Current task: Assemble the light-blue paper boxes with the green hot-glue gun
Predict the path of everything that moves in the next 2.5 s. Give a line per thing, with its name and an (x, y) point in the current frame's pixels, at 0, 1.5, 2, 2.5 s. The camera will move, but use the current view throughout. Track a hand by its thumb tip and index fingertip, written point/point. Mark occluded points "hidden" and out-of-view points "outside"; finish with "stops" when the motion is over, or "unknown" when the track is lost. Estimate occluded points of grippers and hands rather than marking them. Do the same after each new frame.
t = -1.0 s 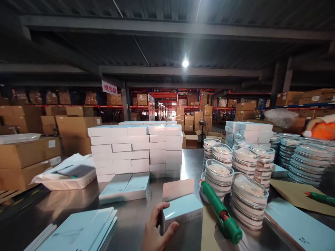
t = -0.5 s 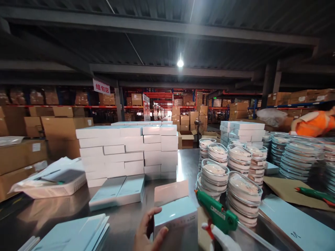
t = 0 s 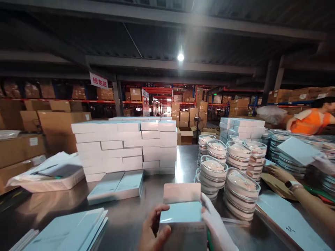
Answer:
light-blue paper box: (182, 223) hidden hidden (196, 162)
oval clear-lidded container: (214, 167) (219, 166) (214, 160) (217, 165)

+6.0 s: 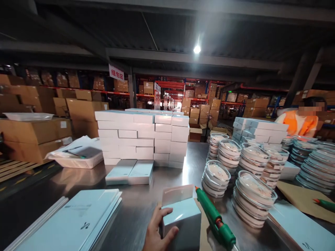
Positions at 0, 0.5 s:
left hand: (175, 225)/(171, 211) (164, 218)/(165, 206)

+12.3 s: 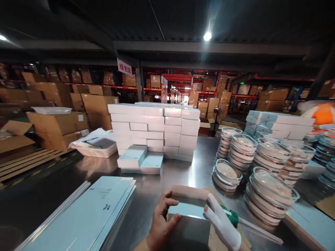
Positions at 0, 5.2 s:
light-blue paper box: (187, 222) (157, 162)
light-blue paper box: (86, 213) (200, 212)
left hand: (178, 214)/(175, 205) (197, 222)/(190, 201)

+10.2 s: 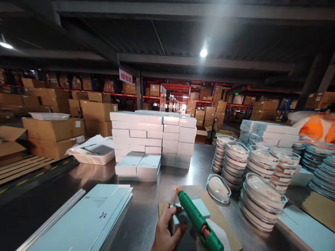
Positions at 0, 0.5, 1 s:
light-blue paper box: (189, 222) (182, 217) (181, 224)
left hand: (184, 224)/(182, 211) (172, 212)/(171, 204) (170, 220)/(170, 208)

